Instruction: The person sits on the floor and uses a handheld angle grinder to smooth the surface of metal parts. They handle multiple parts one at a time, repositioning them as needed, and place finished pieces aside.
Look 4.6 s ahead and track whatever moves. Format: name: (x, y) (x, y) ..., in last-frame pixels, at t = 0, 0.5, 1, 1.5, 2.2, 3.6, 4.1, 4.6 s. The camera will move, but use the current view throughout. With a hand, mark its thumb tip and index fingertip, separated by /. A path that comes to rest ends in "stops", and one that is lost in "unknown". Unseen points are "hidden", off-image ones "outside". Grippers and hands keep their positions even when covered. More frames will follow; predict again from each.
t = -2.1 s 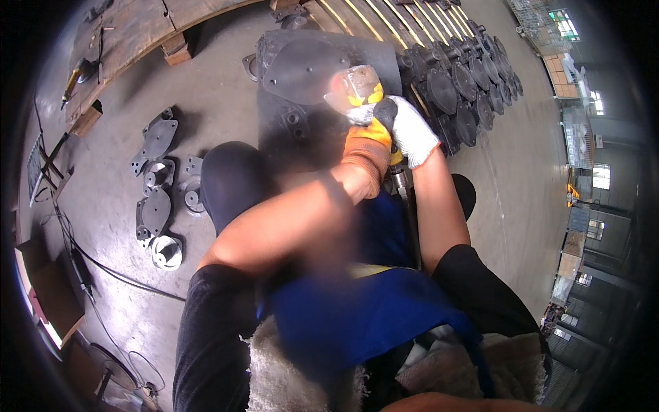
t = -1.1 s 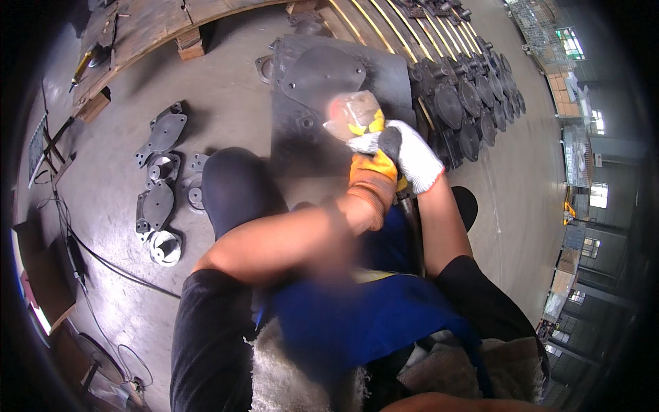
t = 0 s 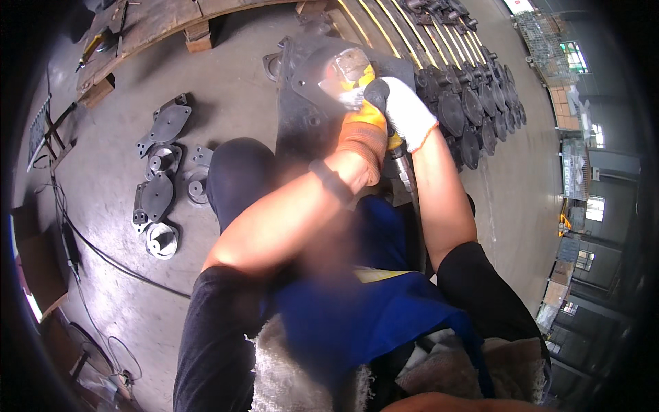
yellow pneumatic angle grinder: (367, 95) (379, 90) (373, 78) (366, 73) (346, 106) (370, 103) (399, 126) (373, 125)
left hand: (382, 107)/(373, 121) (396, 100)/(385, 109) (393, 80)/(379, 96) (393, 91)/(377, 92) (379, 134)/(363, 126) (386, 121)/(376, 120) (404, 151)/(402, 144) (381, 166)/(373, 146)
right hand: (364, 94)/(358, 99) (377, 86)/(362, 91) (367, 74)/(364, 71) (364, 69)/(356, 68) (344, 106)/(333, 112) (358, 106)/(355, 108) (387, 130)/(386, 126) (372, 128)/(365, 130)

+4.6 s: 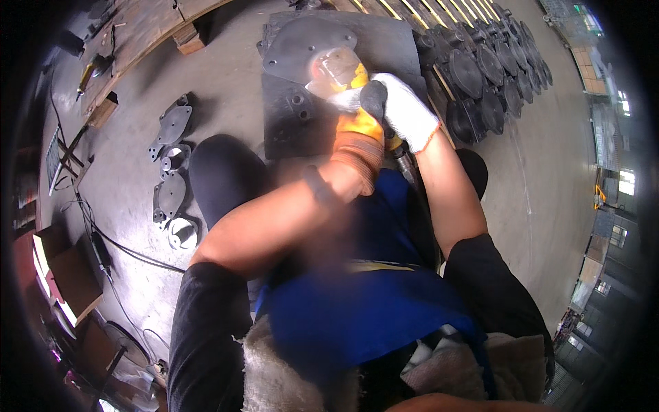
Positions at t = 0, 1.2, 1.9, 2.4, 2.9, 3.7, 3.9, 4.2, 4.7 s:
yellow pneumatic angle grinder: (362, 93) (347, 75) (335, 57) (380, 50) (351, 37) (389, 64) (359, 89) (368, 90) (378, 80)
left hand: (380, 138)/(370, 116) (377, 88)/(361, 93) (360, 85)/(344, 81) (407, 52)/(389, 64) (368, 37)/(359, 59) (399, 81)/(394, 83) (380, 113)/(372, 109) (377, 124)/(375, 113) (391, 112)/(386, 101)
right hand: (356, 96)/(351, 99) (343, 75)/(335, 78) (334, 56)/(334, 60) (380, 43)/(371, 47) (344, 32)/(341, 36) (376, 55)/(364, 58) (363, 84)/(358, 87) (366, 87)/(360, 91) (378, 78)/(373, 79)

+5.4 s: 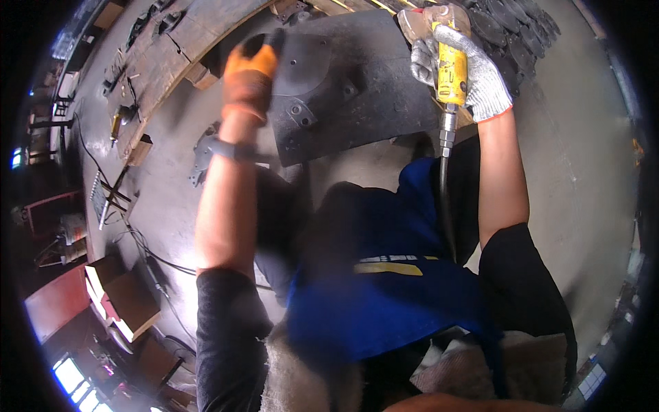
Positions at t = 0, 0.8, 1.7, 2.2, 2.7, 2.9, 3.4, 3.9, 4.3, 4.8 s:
yellow pneumatic angle grinder: (448, 54) (480, 53) (432, 88) (368, 99) (372, 99) (364, 100) (380, 102) (368, 103) (386, 101) (366, 91)
dark cast metal flanged bracket: (295, 69) (329, 36) (317, 92) stops
left hand: (286, 44)/(284, 38) (315, 54)/(308, 47) (431, 136)/(430, 124) (383, 124)/(387, 116) (381, 131)/(386, 127) (386, 131)/(391, 121) (414, 151)/(407, 119) (390, 135)/(396, 122) (405, 132)/(415, 123) (396, 129)/(399, 125)
right hand: (447, 33)/(425, 35) (486, 36)/(460, 32) (426, 84)/(416, 90) (377, 97)/(356, 108) (365, 107)/(350, 114) (366, 104)/(351, 113) (386, 113)/(370, 114) (362, 111)/(354, 116) (373, 108)/(368, 115) (347, 102)/(347, 110)

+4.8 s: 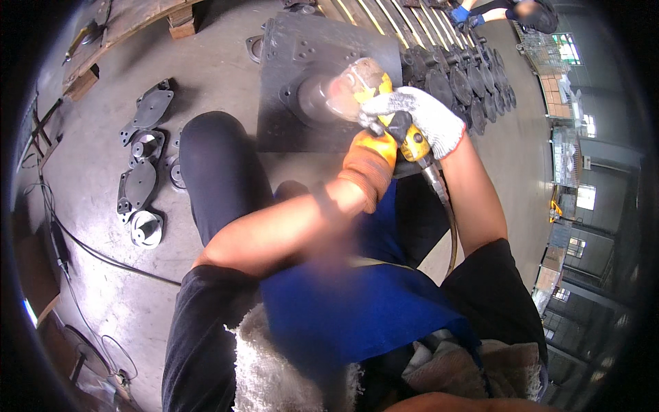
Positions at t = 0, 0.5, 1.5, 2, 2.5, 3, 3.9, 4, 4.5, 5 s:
yellow pneumatic angle grinder: (386, 105) (392, 113) (392, 118) (390, 114) (388, 109) (399, 134) (361, 148) (360, 147) (366, 144) (373, 148)
left hand: (390, 146)/(390, 143) (396, 152)/(402, 146) (399, 158)/(403, 150) (403, 145)/(401, 146) (397, 142)/(385, 136) (401, 163)/(393, 152) (354, 178)/(357, 174) (354, 176)/(357, 172) (365, 173)/(363, 162) (375, 181)/(373, 168)
right hand: (381, 108)/(372, 115) (386, 120)/(377, 123) (388, 118)/(375, 124) (386, 121)/(374, 126) (379, 112)/(366, 117) (388, 136)/(381, 137) (356, 146)/(344, 148) (356, 146)/(345, 148) (363, 144)/(349, 144) (374, 152)/(358, 151)

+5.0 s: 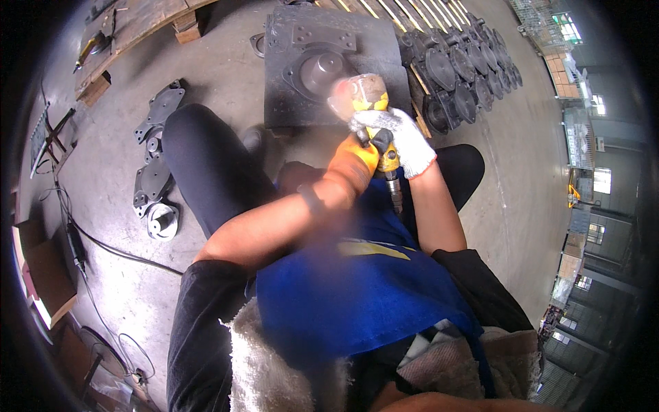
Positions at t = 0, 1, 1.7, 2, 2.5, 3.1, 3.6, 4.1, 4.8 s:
yellow pneumatic angle grinder: (375, 116) (376, 110) (366, 113) (362, 118) (368, 111) (367, 110) (373, 108) (376, 104) (394, 105)
left hand: (382, 150)/(379, 140) (376, 150)/(376, 136) (369, 144)/(366, 134) (364, 147)/(364, 140) (366, 143)/(359, 134) (367, 140)/(365, 136) (370, 140)/(370, 132) (365, 135)/(376, 123) (384, 133)/(381, 122)
right hand: (374, 115)/(360, 117) (374, 112)/(360, 113) (363, 114)/(350, 115) (358, 118)/(346, 119) (366, 120)/(351, 118) (367, 106)/(353, 111) (373, 106)/(359, 106) (375, 102)/(359, 100) (401, 105)/(383, 99)

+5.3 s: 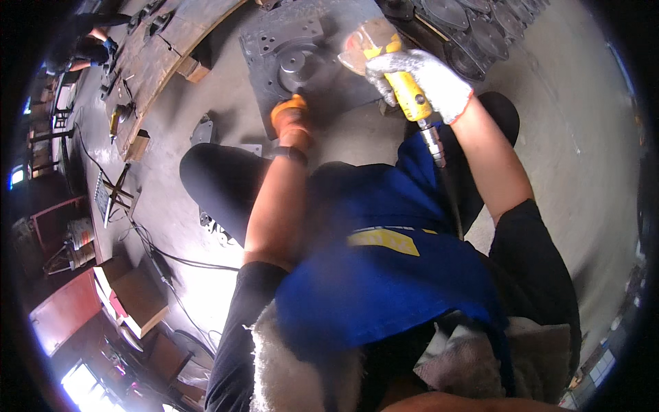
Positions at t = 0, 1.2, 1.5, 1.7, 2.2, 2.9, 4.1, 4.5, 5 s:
yellow pneumatic angle grinder: (393, 68) (337, 85) (335, 81) (337, 80) (340, 76) (346, 77) (362, 55) (412, 56) (427, 59)
dark cast metal flanged bracket: (297, 62) (285, 61) (285, 61) (285, 61) (285, 61) (285, 61) (285, 61) (293, 57) (321, 45)
left hand: (297, 97)/(292, 107) (356, 121)/(361, 111) (349, 114)/(353, 108) (346, 115)/(351, 103) (349, 113)/(350, 105) (360, 108)/(355, 105) (339, 103)/(335, 89) (280, 79)/(265, 55) (321, 46)/(301, 47)
right hand: (382, 64)/(373, 70) (321, 87)/(317, 93) (317, 83)/(313, 88) (320, 82)/(314, 87) (323, 79)/(315, 85) (330, 74)/(322, 81) (355, 55)/(344, 59) (403, 50)/(390, 56) (421, 54)/(404, 53)

